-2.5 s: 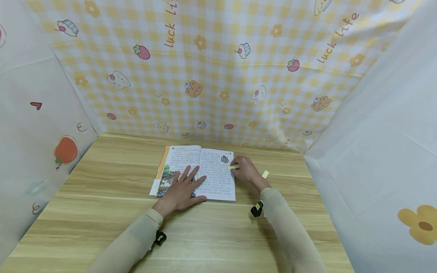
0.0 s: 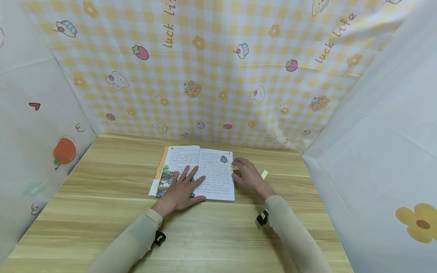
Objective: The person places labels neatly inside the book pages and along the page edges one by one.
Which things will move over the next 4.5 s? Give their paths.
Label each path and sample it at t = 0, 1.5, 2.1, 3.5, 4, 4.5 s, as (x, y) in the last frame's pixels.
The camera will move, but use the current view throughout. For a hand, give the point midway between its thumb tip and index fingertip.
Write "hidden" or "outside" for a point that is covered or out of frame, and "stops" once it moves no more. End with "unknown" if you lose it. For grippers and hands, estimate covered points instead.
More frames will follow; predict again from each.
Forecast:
right hand: (230, 169) (224, 176) (222, 176) (229, 177) (231, 177) (240, 175)

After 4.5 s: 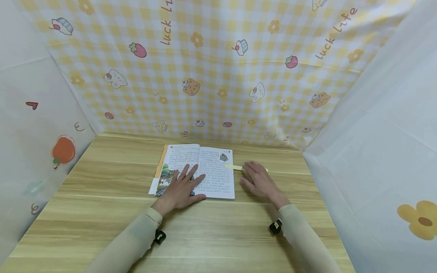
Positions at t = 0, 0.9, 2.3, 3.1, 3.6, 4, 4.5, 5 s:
right hand: (240, 174) (231, 185) (224, 193) (225, 194) (228, 195) (227, 192) (227, 189) (226, 183)

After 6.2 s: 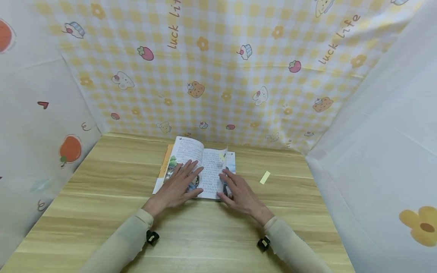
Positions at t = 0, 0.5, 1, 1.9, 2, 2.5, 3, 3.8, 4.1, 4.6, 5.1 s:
printed book page: (215, 174) (216, 171) (213, 169) (199, 166) (198, 166) (192, 166) (187, 167) stops
right hand: (216, 185) (211, 189) (206, 190) (200, 194) (200, 194) (199, 196) (198, 198) (204, 197) (210, 195) (221, 193) (233, 187)

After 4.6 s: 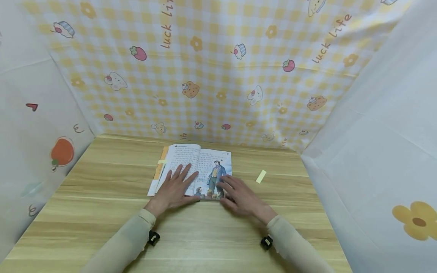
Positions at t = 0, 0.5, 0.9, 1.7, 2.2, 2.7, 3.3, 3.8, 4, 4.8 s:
right hand: (217, 193) (229, 187) (240, 185) (257, 177) (259, 174) (257, 175) (257, 176) stops

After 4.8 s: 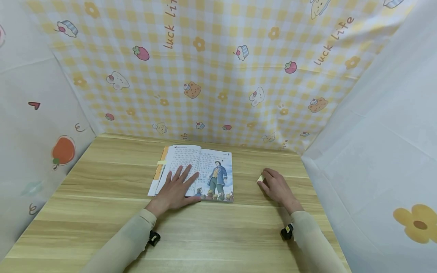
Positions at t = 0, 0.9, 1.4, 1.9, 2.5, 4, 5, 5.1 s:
right hand: (258, 180) (259, 177) (259, 177) (263, 173) (262, 175) (261, 177) (257, 181) (256, 180)

